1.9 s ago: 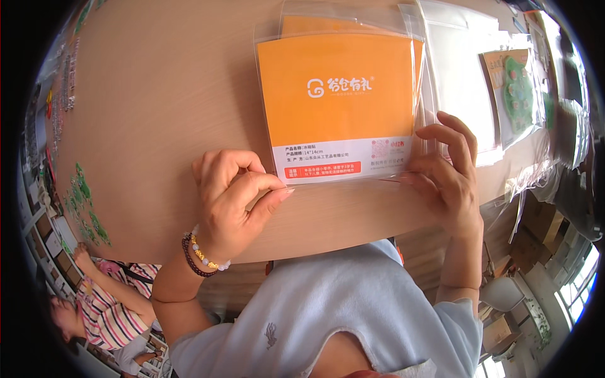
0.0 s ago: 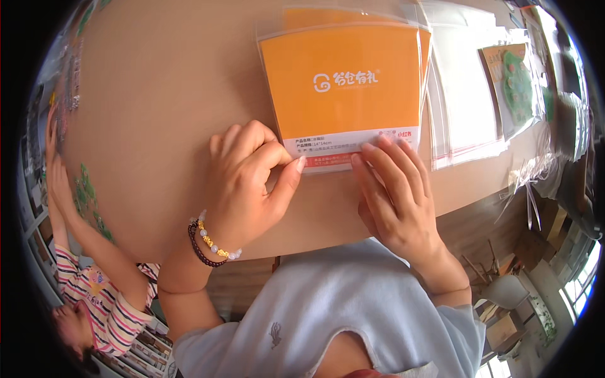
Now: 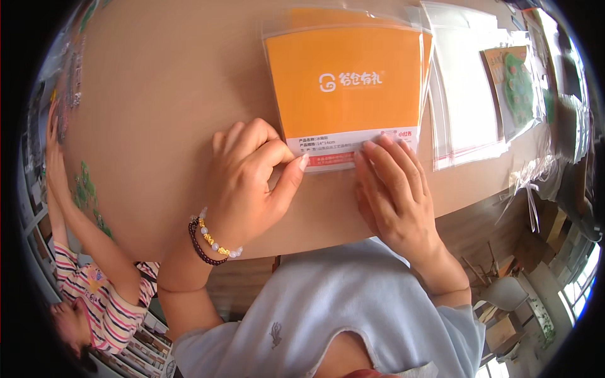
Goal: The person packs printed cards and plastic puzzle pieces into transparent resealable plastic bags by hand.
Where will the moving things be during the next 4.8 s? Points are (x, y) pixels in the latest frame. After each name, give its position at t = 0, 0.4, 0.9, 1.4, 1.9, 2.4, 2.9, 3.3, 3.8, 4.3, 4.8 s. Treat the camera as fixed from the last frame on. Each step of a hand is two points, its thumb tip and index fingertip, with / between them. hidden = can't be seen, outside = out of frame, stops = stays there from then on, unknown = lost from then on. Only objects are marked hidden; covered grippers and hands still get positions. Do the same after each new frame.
orange card in clear bag: (346, 97) (354, 89) (355, 102) (500, 68) (511, 87) (514, 94) stops
orange card in clear bag: (336, 16) (336, 16) (336, 16) (336, 16) (347, 101) (348, 97) (335, 97) (337, 101) (336, 124) (334, 127) (329, 154)
thin clear adhesive backing strip: hidden hidden hidden (409, 233) (409, 233) (392, 187) (529, 210) (523, 180) (559, 192) hidden hidden
left hand: (298, 161)/(284, 169) (284, 121)/(261, 129) (303, 113)/(299, 142) (298, 125)/(289, 91) (312, 177)/(322, 141) (290, 171)/(320, 147) (281, 172)/(307, 144) (301, 211)/(316, 181) (312, 229)/(323, 209) (317, 220)/(322, 196) (310, 224)/(310, 210)
right hand: (367, 187)/(359, 159) (357, 189)/(356, 151) (342, 177)/(334, 146) (551, 110)/(555, 99) (493, 117)/(511, 95) (332, 198)/(324, 180) (534, 171)/(530, 168) (521, 157)/(523, 155) (531, 183)/(544, 172) (416, 204)/(440, 172) (373, 209)/(364, 196)

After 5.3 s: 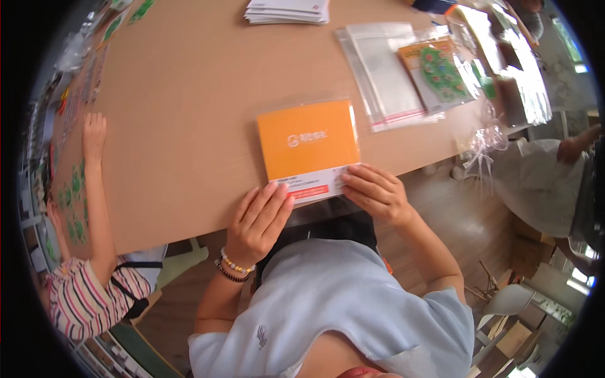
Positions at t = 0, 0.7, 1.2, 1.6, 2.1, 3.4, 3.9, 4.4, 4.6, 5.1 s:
orange card in clear bag: (310, 151) (306, 150) (304, 152) (302, 151) (301, 151) (427, 73) hidden hidden hidden hidden
small bunch of bagged puzzle cards: hidden hidden hidden hidden hidden (478, 75) (447, 73) (454, 68) (457, 68) (484, 65)
left hand: (281, 211)/(287, 198) (274, 212)/(271, 207) (274, 212)/(266, 212) (273, 208)/(263, 209) (269, 205)/(262, 208) (367, 118)/(361, 91) (416, 66)/(411, 65) (424, 58)/(419, 56) (424, 60)/(419, 58) (450, 56)/(420, 39)
right hand: (353, 197)/(346, 189) (360, 194)/(365, 186) (361, 192)/(370, 186) (360, 189)/(369, 185) (359, 186)/(367, 184) (451, 97)/(472, 92) (449, 61)/(460, 63) (436, 41)/(442, 59) (441, 44)/(442, 58) (479, 50)/(469, 45)

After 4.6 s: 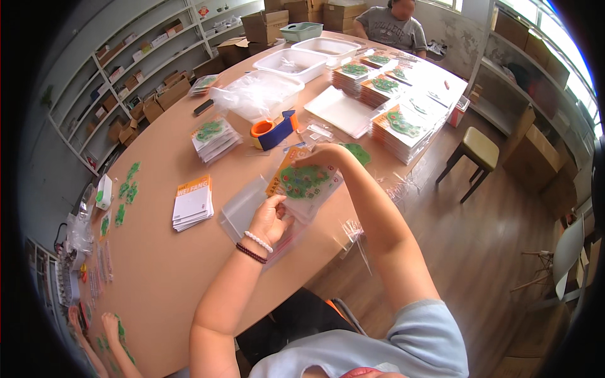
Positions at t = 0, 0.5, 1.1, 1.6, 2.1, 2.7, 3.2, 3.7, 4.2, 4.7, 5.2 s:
small bunch of bagged puzzle cards: (304, 181) (316, 160) (248, 188) (205, 252) (196, 241) (219, 245) (218, 236) (177, 240) (173, 240) (222, 202) (321, 104)
stack of empty clear bags: (340, 112) (340, 112) (340, 112) (334, 115) (332, 113) (333, 115) (335, 92) (251, 159) (238, 232) (268, 181) (268, 181)
left hand: (283, 194)/(284, 193) (291, 180)/(280, 175) (230, 199)/(239, 187) (189, 273)/(204, 257) (189, 265)/(199, 255) (197, 266)/(208, 250) (207, 255)/(216, 242) (180, 250)/(190, 233) (171, 246)/(183, 233) (211, 204)/(221, 193) (315, 100)/(314, 99)
right hand: (293, 167)/(315, 167) (313, 147)/(316, 143) (344, 103)/(343, 101) (343, 116)/(357, 114) (332, 112)/(351, 124) (342, 113)/(353, 108) (347, 80)/(353, 70) (300, 125)/(298, 126) (277, 200)/(293, 182) (285, 189)/(297, 177) (349, 169)/(352, 171)

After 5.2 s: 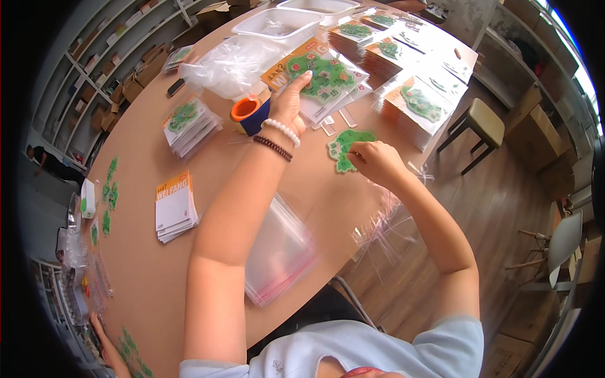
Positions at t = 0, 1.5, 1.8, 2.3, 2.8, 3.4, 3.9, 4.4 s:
small bunch of bagged puzzle cards: (320, 80) (319, 128) (367, 99) (380, 107) (361, 102) (313, 103) (246, 177) (252, 168)
tall stack of sealed puzzle cards: (418, 109) (392, 96) (395, 102) (414, 101) (391, 87) (340, 65) (326, 53) (323, 50)
left hand: (311, 74)/(309, 71) (298, 124)/(302, 115) (355, 93)/(357, 91) (372, 101)/(375, 100) (349, 97)/(355, 94) (290, 107)/(296, 98) (223, 182)/(229, 165) (230, 171)/(237, 155)
right hand: (354, 158)/(358, 159) (420, 85)/(424, 101) (405, 89)/(409, 102) (433, 100)/(422, 105) (393, 93)/(385, 99) (349, 63)/(346, 71) (332, 51)/(349, 57) (327, 71)/(312, 46)

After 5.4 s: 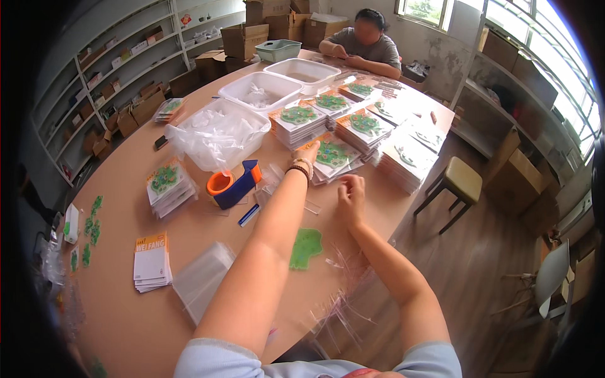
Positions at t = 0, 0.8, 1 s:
left hand: (302, 139)/(293, 151) (316, 158)/(317, 154) (320, 161)/(311, 154)
right hand: (326, 183)/(327, 175) (341, 176)/(353, 154) (341, 171)/(348, 153)

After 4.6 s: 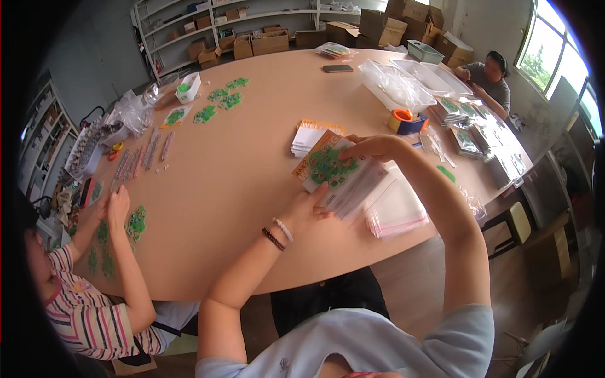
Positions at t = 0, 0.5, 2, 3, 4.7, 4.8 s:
stack of puzzle cards in open bags: (338, 175) (327, 186) (324, 202) (299, 204) (305, 200) (305, 198)
left hand: (325, 182)/(327, 185) (309, 200)/(312, 196) (285, 194)/(267, 179) (306, 163)/(302, 171) (295, 239)/(301, 225) (295, 238)/(302, 225)
right hand: (339, 158)/(336, 144) (302, 197)/(312, 139) (346, 192)/(352, 180) (312, 239)/(295, 204) (316, 242)/(320, 236) (324, 237)/(327, 232)

